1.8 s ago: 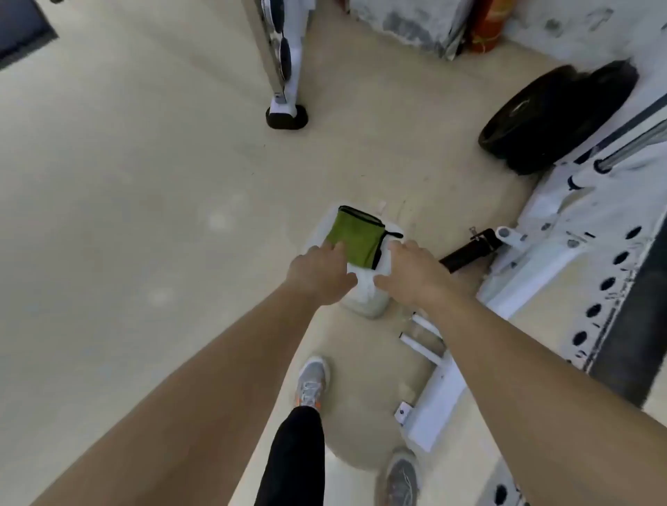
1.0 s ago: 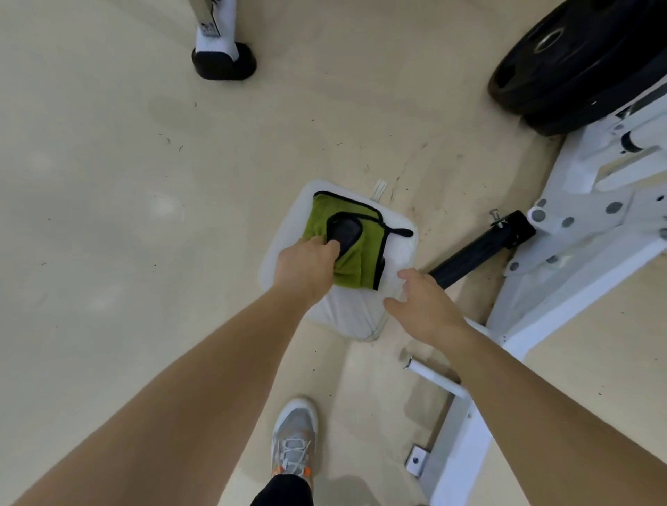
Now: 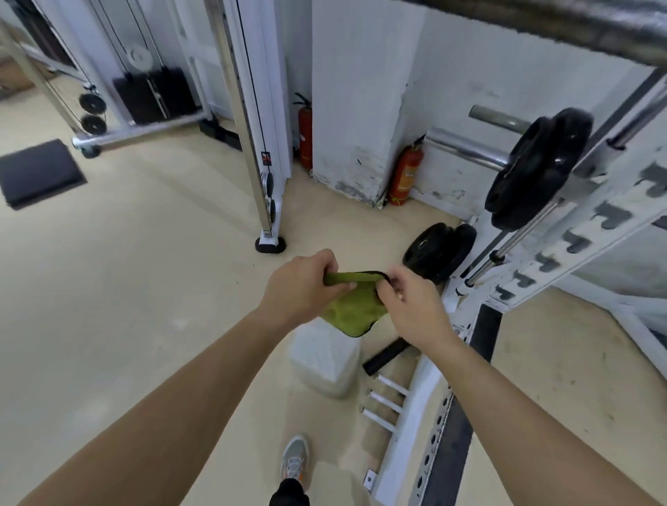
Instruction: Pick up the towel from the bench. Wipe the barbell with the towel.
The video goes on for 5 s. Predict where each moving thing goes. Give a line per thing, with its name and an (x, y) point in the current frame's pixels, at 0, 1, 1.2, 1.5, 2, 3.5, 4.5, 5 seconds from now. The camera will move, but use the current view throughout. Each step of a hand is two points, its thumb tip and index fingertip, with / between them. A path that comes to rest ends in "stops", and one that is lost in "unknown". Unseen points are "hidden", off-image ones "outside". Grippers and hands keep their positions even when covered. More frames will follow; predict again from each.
green towel with black trim: (355, 303) (557, 200) outside outside outside outside outside outside
left hand: (348, 284)/(325, 281) (577, 37)/(554, 56) outside outside outside outside outside outside
right hand: (379, 280)/(378, 291) (632, 242)/(623, 263) outside outside outside outside outside outside

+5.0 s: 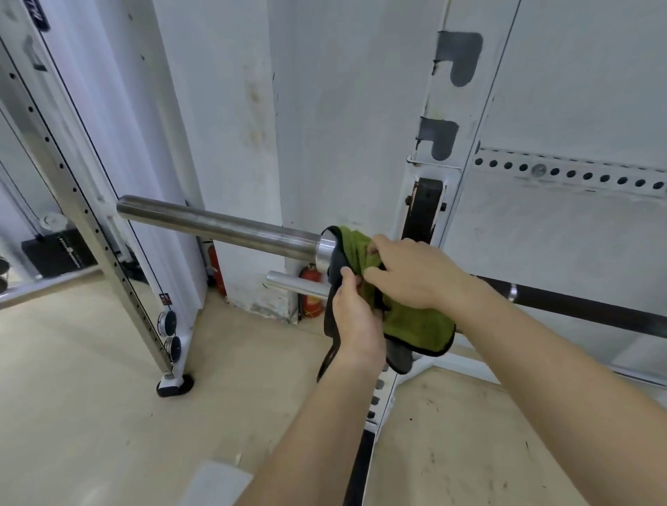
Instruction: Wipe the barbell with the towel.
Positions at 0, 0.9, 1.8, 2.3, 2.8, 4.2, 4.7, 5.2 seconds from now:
green towel with black trim: (380, 297) (356, 253) (391, 275) (550, 292) (525, 355) outside outside outside
left hand: (353, 270)/(369, 269) (358, 268)/(382, 256) (374, 238)/(367, 245) (509, 278)/(494, 252) (544, 285)/(507, 290) outside/(666, 321) outside outside
right hand: (364, 265)/(369, 253) (375, 270)/(377, 248) (395, 282)/(419, 264) (620, 238)/(610, 236) (534, 321)/(543, 278) outside outside outside

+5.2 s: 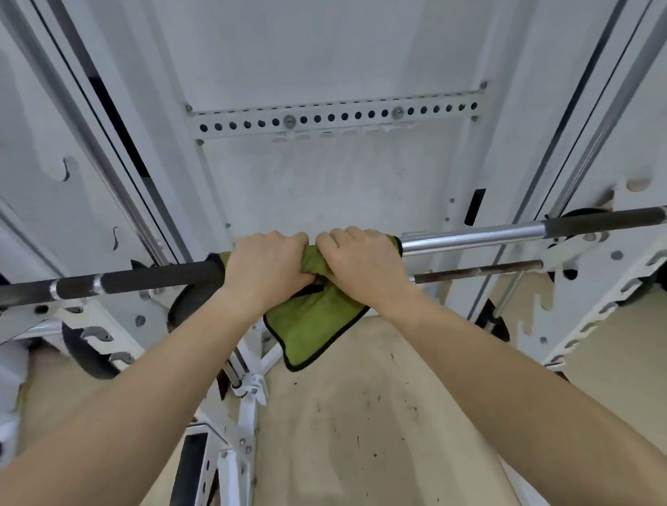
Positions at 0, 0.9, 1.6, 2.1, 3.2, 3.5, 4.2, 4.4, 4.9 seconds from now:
green towel with black trim: (315, 297) (578, 262) (578, 267) outside outside outside outside outside outside
left hand: (316, 265)/(293, 252) (564, 230)/(558, 221) (577, 231)/(558, 218) outside outside outside outside outside outside
right hand: (339, 258)/(340, 254) (582, 236)/(587, 224) (598, 219)/(597, 215) outside outside outside outside outside outside

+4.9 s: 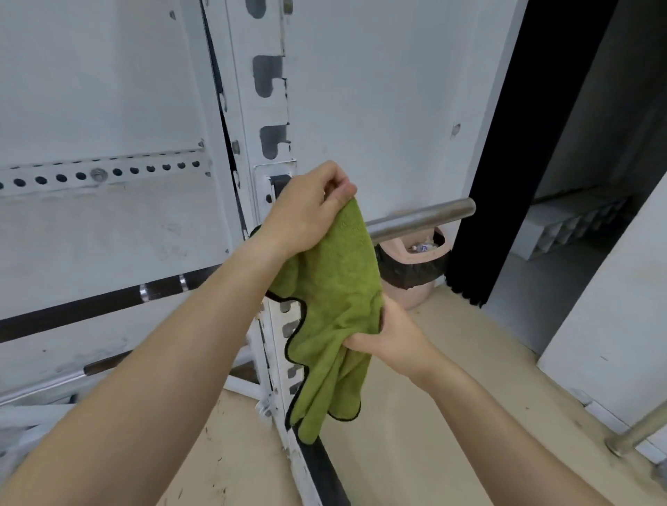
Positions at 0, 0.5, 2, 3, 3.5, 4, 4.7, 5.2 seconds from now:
green towel with black trim: (331, 297) (437, 262) (427, 222) (398, 250) (391, 230) (427, 222) (402, 231) (418, 223)
left hand: (351, 185)/(346, 193) (412, 210)/(368, 209) (422, 230)/(413, 215) (351, 247)/(344, 237) (389, 243)/(377, 226) (410, 230)/(410, 219) (354, 254)/(339, 240) (409, 232)/(399, 219)
right hand: (341, 340)/(347, 295) (461, 225)/(459, 218) (438, 230)/(437, 208) (379, 246)/(378, 232) (404, 236)/(402, 221) (428, 226)/(435, 214) (372, 240)/(372, 231) (429, 231)/(425, 212)

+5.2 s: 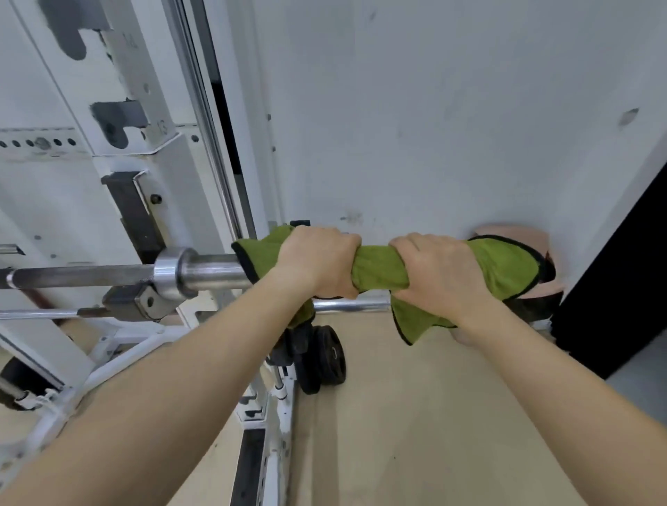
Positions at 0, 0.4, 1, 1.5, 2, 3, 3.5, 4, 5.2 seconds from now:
green towel with black trim: (378, 268) (360, 272) (304, 300) (390, 269) (447, 274) (450, 278) (429, 274) (298, 271) hidden
left hand: (352, 281)/(345, 256) (350, 277)/(334, 256) (262, 282)/(246, 261) (379, 278)/(356, 254) (452, 284)/(422, 251) (452, 287)/(426, 252) (432, 278)/(413, 247) (292, 291)/(260, 260) unknown
right hand: (399, 284)/(401, 253) (354, 277)/(375, 263) (290, 291)/(297, 270) (408, 287)/(416, 259) (466, 306)/(488, 258) (477, 295)/(487, 253) (457, 304)/(488, 243) (319, 277)/(315, 256) outside

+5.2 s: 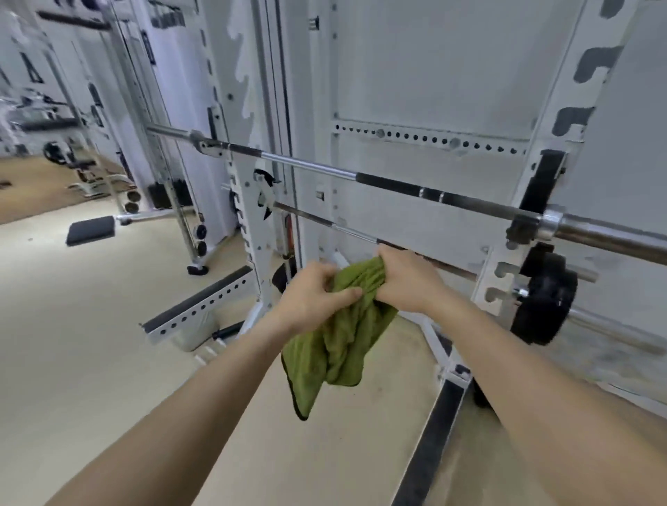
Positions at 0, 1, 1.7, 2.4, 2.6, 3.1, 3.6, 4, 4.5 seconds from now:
green towel with black trim: (339, 329) (112, 213) (97, 170) (161, 130) (175, 137) (167, 137) (181, 142) (181, 143) (176, 142)
left hand: (366, 295)/(350, 299) (97, 205)/(75, 208) (79, 143)/(72, 141) (146, 107)/(140, 106) (165, 122)/(172, 115) (164, 138)/(169, 131) (178, 142)/(178, 134) (180, 143)/(181, 136) (171, 139)/(175, 134)
right hand: (364, 288)/(380, 276) (127, 185)/(127, 185) (113, 151)/(128, 159) (167, 105)/(179, 110) (180, 122)/(192, 121) (166, 138)/(172, 132) (179, 143)/(190, 141) stops

